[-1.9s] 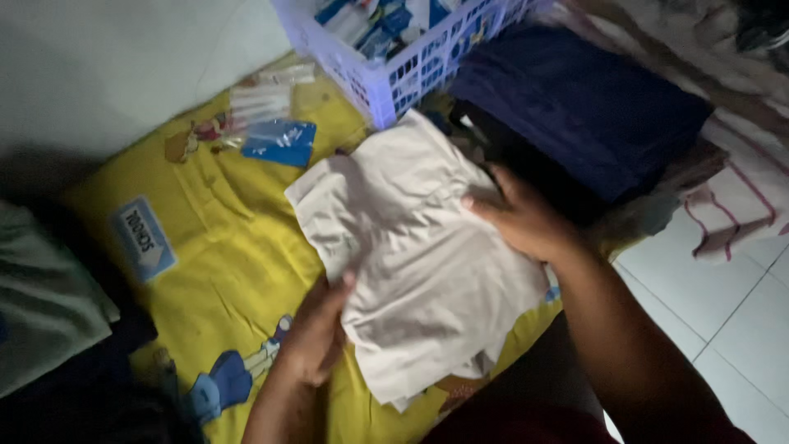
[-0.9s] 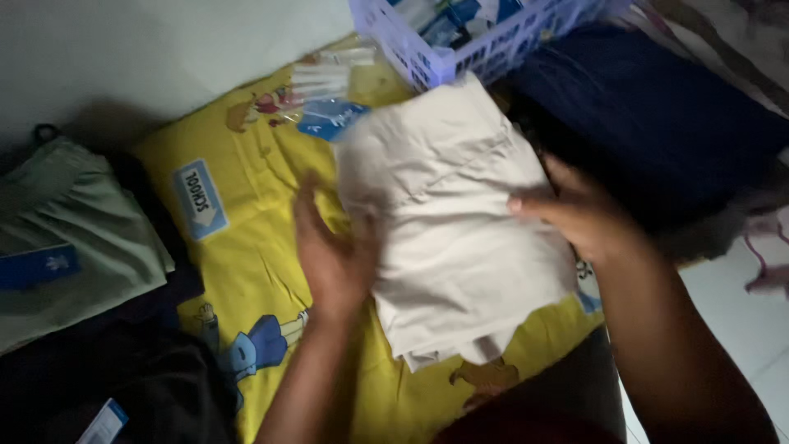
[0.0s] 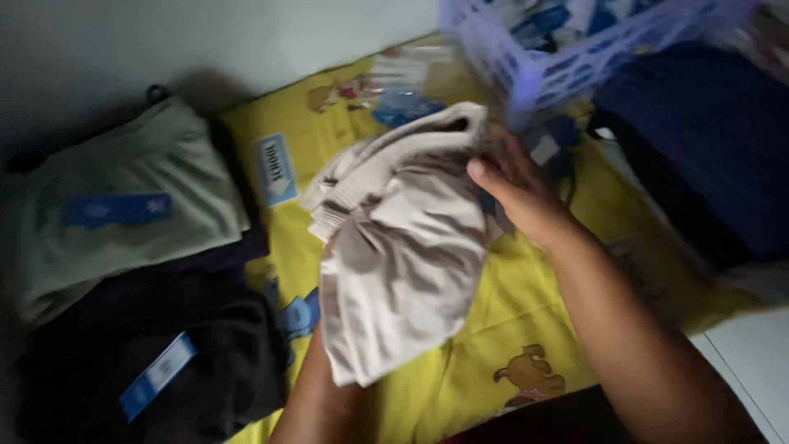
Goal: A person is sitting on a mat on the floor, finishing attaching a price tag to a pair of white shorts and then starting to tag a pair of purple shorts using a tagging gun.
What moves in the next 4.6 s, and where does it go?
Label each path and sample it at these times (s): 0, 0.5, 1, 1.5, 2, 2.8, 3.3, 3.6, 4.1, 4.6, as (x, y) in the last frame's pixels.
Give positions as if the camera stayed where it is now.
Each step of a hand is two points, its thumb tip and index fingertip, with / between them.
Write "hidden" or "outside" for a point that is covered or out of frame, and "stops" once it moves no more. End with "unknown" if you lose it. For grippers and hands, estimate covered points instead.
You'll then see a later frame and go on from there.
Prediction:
white shorts with blue tag: (401, 241) (338, 255) (338, 252) (290, 273) (179, 351) (159, 370) (159, 359) stops
left hand: (373, 243)/(380, 247) (272, 273)/(276, 254) (226, 292)/(224, 264) (153, 340)/(159, 325) (28, 377)/(39, 381) (162, 378)/(103, 340) (166, 402)/(82, 380) (190, 406)/(132, 383) (425, 336)/(377, 273) (533, 318)/(510, 252)
right hand: (475, 165)/(486, 132) (389, 205)/(414, 180) (389, 216)/(383, 206) (331, 246)/(333, 227) (224, 347)/(242, 317) (163, 406)/(138, 335) (176, 441)/(147, 361) (250, 395)/(212, 337) (429, 325)/(423, 274) (560, 256)/(555, 240)

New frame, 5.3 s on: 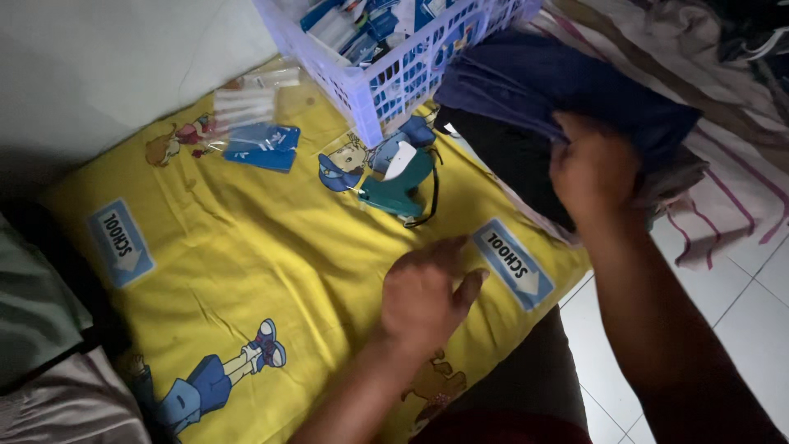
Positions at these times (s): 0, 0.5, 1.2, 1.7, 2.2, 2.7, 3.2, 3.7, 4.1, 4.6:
purple shorts: (570, 96) (487, 125) (434, 189) (404, 228) (297, 337) (311, 317) (309, 323) (308, 316) (297, 318) (295, 322)
left hand: (482, 286)/(466, 247) (430, 236)/(454, 227) (400, 244)/(434, 232) (379, 263)/(403, 232) (209, 377)/(239, 336) (190, 382)/(230, 350) (190, 392)/(232, 360) (178, 408)/(213, 363) (201, 411)/(202, 388) (207, 287)/(182, 264)
right hand: (565, 151)/(560, 127) (520, 159)/(532, 135) (463, 280)/(452, 242) (425, 301)/(422, 261) (342, 280)/(355, 255) (413, 203)/(409, 199) (340, 314)/(337, 294) (402, 288)/(388, 285) (360, 393)/(327, 394) (364, 409)/(329, 372)

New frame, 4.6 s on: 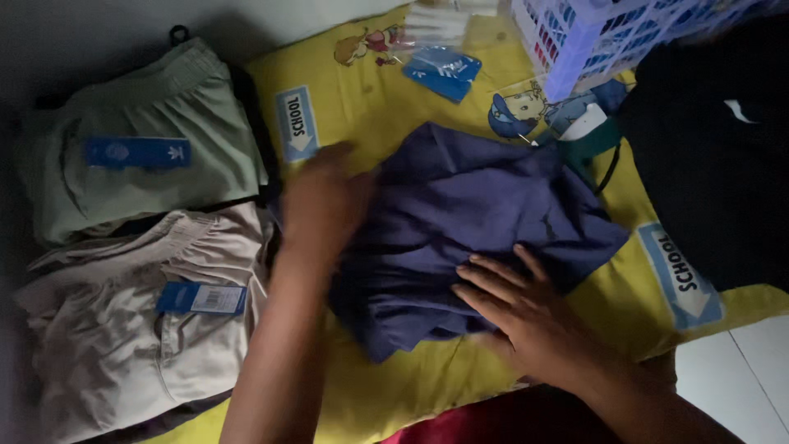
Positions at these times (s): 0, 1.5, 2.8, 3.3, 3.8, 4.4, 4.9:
purple shorts: (450, 237) (435, 211) (395, 176) (389, 179) (399, 177) (404, 184) (409, 182)
left hand: (370, 180)/(353, 152) (363, 141)/(356, 112) (313, 225)/(315, 217) (352, 240)/(343, 232) (350, 250)/(324, 224) (351, 265)/(343, 227) (325, 239)/(312, 222)
right hand: (474, 343)/(455, 297) (551, 208)/(530, 178) (498, 203)/(510, 173) (487, 202)/(496, 178) (505, 196)/(520, 168) (518, 193)/(525, 185) (512, 197)/(527, 171)

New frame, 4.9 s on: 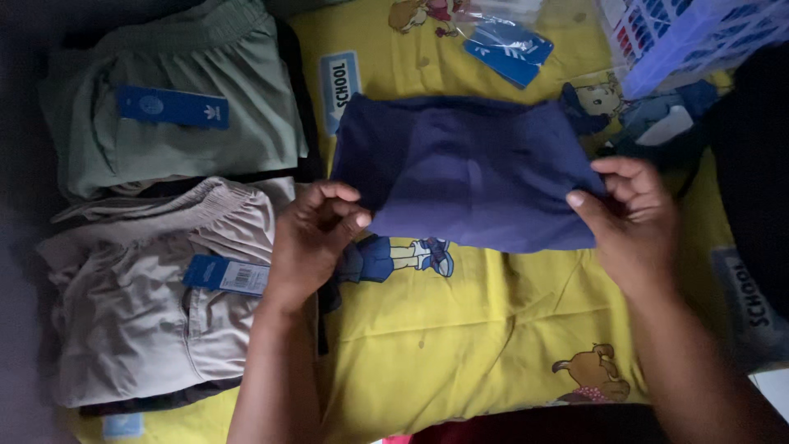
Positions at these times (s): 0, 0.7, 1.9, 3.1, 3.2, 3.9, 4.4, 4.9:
purple shorts: (466, 173) (443, 178) (423, 181) (422, 202) (419, 202) (488, 226) (475, 235) (478, 236)
left hand: (369, 226)/(356, 206) (384, 269)/(392, 204) (360, 276)/(370, 224) (374, 309)/(377, 267) (381, 308)/(378, 262) (395, 315)/(418, 299) (413, 359)/(421, 326) (395, 351)/(417, 332)
right hand: (576, 201)/(598, 175) (525, 279)/(513, 227) (545, 241)/(511, 203) (497, 257)/(531, 261) (486, 262)/(518, 254) (620, 256)/(622, 222) (490, 347)/(524, 298) (558, 307)/(536, 307)

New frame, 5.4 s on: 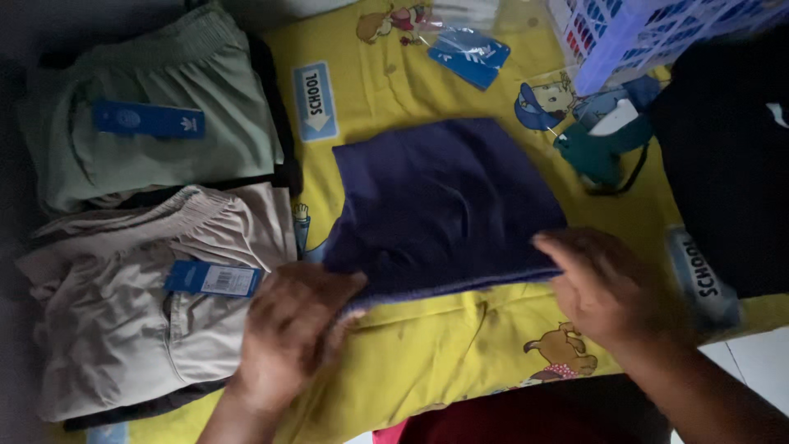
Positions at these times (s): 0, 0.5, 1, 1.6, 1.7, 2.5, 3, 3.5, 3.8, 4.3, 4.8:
purple shorts: (444, 213) (449, 231) (442, 218) (457, 222) (453, 206) (444, 200) (448, 197) (502, 201) (440, 126) (428, 132) (434, 141)
left hand: (363, 321)/(358, 288) (318, 253)/(320, 222) (307, 206)/(344, 204) (340, 202)/(364, 195) (334, 175)/(352, 154) (361, 304)/(383, 271) (362, 287)/(376, 260) (287, 182)/(289, 123) (318, 53)/(319, 23) (337, 181)/(360, 157) (359, 207)/(367, 178)
right hand: (574, 265)/(540, 246) (573, 253)/(558, 249) (572, 285)/(557, 228) (568, 185)/(574, 162) (552, 153)/(545, 116) (549, 259)/(529, 259) (579, 250)/(542, 222) (710, 132)/(699, 78) (558, 39)/outside (528, 156)/(496, 129) (514, 183)/(483, 140)

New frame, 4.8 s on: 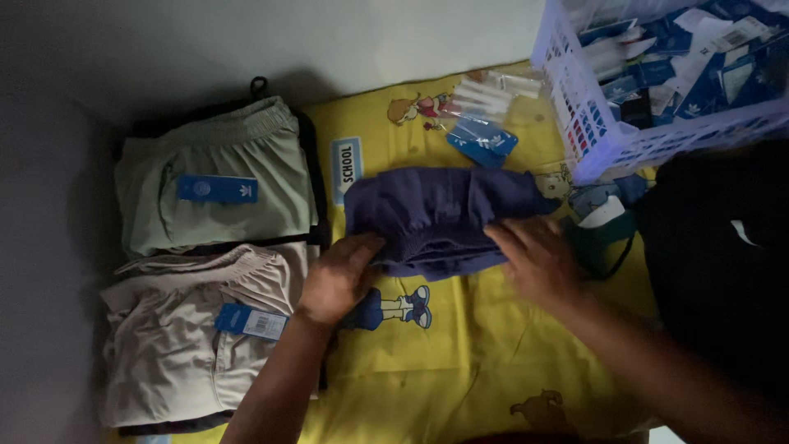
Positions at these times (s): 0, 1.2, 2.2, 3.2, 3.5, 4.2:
purple shorts: (444, 222) (442, 237) (442, 253) (441, 265) (442, 283) (443, 280)
left hand: (376, 270)/(385, 248) (407, 273)/(405, 260) (379, 324)/(391, 297) (374, 342)/(378, 324) (378, 368)/(388, 345) (434, 351)/(433, 313)
right hand: (511, 262)/(485, 229) (514, 262)/(497, 238) (517, 307)/(498, 274) (528, 301)/(510, 298) (529, 342)/(508, 319) (532, 334)/(506, 308)

